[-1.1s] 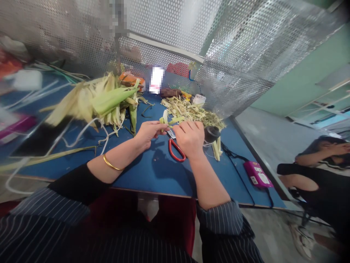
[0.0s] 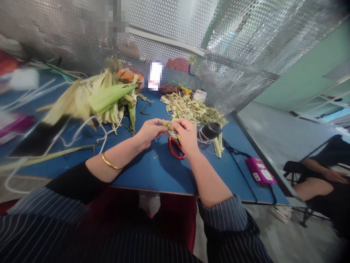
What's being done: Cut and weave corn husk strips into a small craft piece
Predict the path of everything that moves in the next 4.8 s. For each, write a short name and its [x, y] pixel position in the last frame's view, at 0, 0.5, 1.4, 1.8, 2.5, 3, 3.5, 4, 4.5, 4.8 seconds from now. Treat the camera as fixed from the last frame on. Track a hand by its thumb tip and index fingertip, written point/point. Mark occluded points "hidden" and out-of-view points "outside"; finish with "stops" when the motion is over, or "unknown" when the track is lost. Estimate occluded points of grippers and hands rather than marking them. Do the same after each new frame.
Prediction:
small woven green corn husk piece: [169, 125] [168, 125] [168, 126] [167, 124] [167, 126] [168, 125] [167, 128] [174, 132] [176, 139] [176, 137]
left hand: [169, 129]/[167, 127] [169, 129]/[166, 127] [169, 132]/[165, 124] [168, 129]/[163, 122] [170, 132]/[170, 126] [169, 130]/[170, 124] [169, 134]/[173, 129] [174, 136]/[178, 129] [173, 145]/[175, 145] [174, 142]/[176, 143]
right hand: [174, 121]/[172, 126] [172, 126]/[170, 127] [172, 127]/[171, 128] [171, 126]/[168, 125] [172, 127]/[173, 124] [173, 125]/[173, 123] [168, 127]/[171, 129] [177, 120]/[175, 128] [174, 129]/[176, 129] [175, 125]/[176, 126]

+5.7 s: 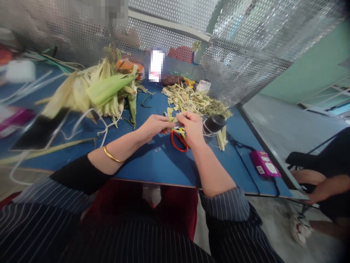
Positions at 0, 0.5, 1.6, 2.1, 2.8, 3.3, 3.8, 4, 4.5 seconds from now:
small woven green corn husk piece: [173, 121] [164, 108] [168, 109] [166, 110] [165, 115] [164, 113] [171, 122] stops
left hand: [177, 125]/[173, 129] [171, 108]/[167, 113] [173, 113]/[170, 115] [170, 111]/[168, 110] [170, 111]/[169, 114] [171, 115]/[167, 118] [176, 117]/[173, 124] [177, 120]/[173, 126] [177, 126]/[171, 131]
right hand: [176, 115]/[178, 119] [178, 112]/[175, 119] [169, 118]/[169, 124] [166, 120]/[166, 128] [175, 114]/[176, 116] [170, 121]/[172, 124] [177, 113]/[178, 118] stops

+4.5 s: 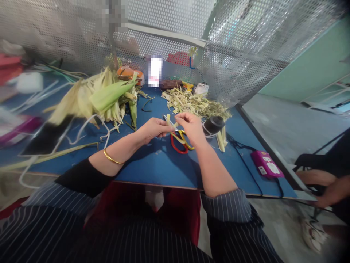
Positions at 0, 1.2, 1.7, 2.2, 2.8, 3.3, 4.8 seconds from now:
small woven green corn husk piece: [172, 125] [171, 125] [170, 123] [166, 114] [165, 114] [159, 113] [166, 122]
left hand: [176, 129]/[170, 133] [176, 119]/[173, 130] [175, 119]/[175, 124] [171, 117]/[172, 115] [170, 117]/[169, 114] [166, 113]/[166, 112] [172, 119]/[167, 125]
right hand: [175, 118]/[175, 120] [181, 110]/[179, 119] [188, 109]/[186, 112] [167, 121]/[166, 129] [167, 124]/[168, 133] [172, 119]/[172, 122] [174, 118]/[173, 121]

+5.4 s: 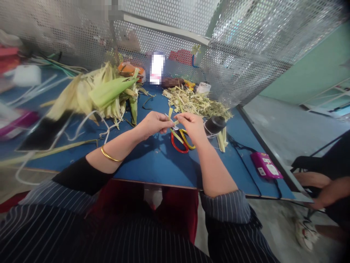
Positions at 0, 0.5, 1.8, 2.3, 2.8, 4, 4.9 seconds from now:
small woven green corn husk piece: [171, 125] [173, 131] [164, 114] [163, 115] [165, 118] [169, 118] [173, 130]
left hand: [176, 124]/[169, 130] [175, 132]/[168, 137] [168, 115]/[166, 112] [167, 114]/[166, 111] [168, 112]/[169, 115] [172, 118]/[172, 122] [176, 129]/[171, 136]
right hand: [177, 117]/[175, 119] [173, 119]/[175, 125] [163, 123]/[165, 130] [163, 125]/[165, 131] [174, 115]/[174, 117] [186, 109]/[186, 107] [173, 119]/[171, 121]

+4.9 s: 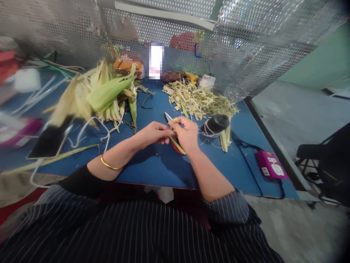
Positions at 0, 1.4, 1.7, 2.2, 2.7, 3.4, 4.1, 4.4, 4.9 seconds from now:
small woven green corn husk piece: [173, 133] [167, 132] [168, 133] [166, 117] [164, 119] [163, 116] [158, 120] [155, 121] [146, 121]
wide pale corn husk strip: [225, 140] [225, 140] [225, 140] [225, 140] [225, 140] [225, 140] [225, 140] [227, 134] [308, 86]
left hand: [175, 133]/[171, 140] [174, 127]/[174, 132] [174, 130]/[174, 132] [167, 118]/[169, 113] [168, 119]/[168, 115] [166, 117]/[166, 119] [159, 118]/[156, 123] [157, 118]/[152, 110] [163, 114]/[165, 108]
right hand: [172, 122]/[171, 124] [173, 123]/[174, 125] [174, 122]/[175, 125] [170, 121]/[170, 128] [165, 130]/[169, 137] [168, 125]/[168, 128] [233, 112]/[233, 115] [232, 132]/[232, 132] [273, 107]/[264, 105]

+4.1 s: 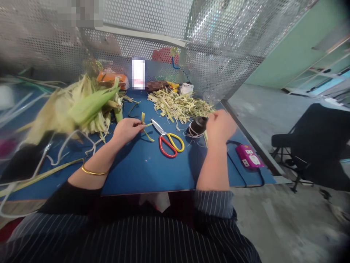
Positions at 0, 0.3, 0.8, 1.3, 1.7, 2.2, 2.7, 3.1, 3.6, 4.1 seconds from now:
small woven green corn husk piece: [144, 127] [141, 129] [131, 130] stops
wide pale corn husk strip: [206, 138] [208, 134] [252, 90] [155, 116] [158, 118] [153, 114] [154, 129] [158, 129] [154, 131] [148, 124]
left hand: [144, 126]/[143, 130] [143, 126]/[137, 118] [147, 121]/[148, 116] [164, 138]/[158, 133] [158, 129]/[155, 132] [152, 126]/[151, 129] [151, 128]/[153, 125] [152, 128]/[152, 134] [153, 127]/[151, 135] [144, 123]/[143, 129]
right hand: [209, 114]/[209, 116] [212, 131]/[213, 131] [235, 107]/[230, 106] [158, 126]/[160, 128] [160, 124]/[162, 127] [153, 131]/[154, 132] [163, 130]/[161, 130] [162, 129]/[163, 129] [157, 132]/[158, 130] [168, 143]/[169, 135]

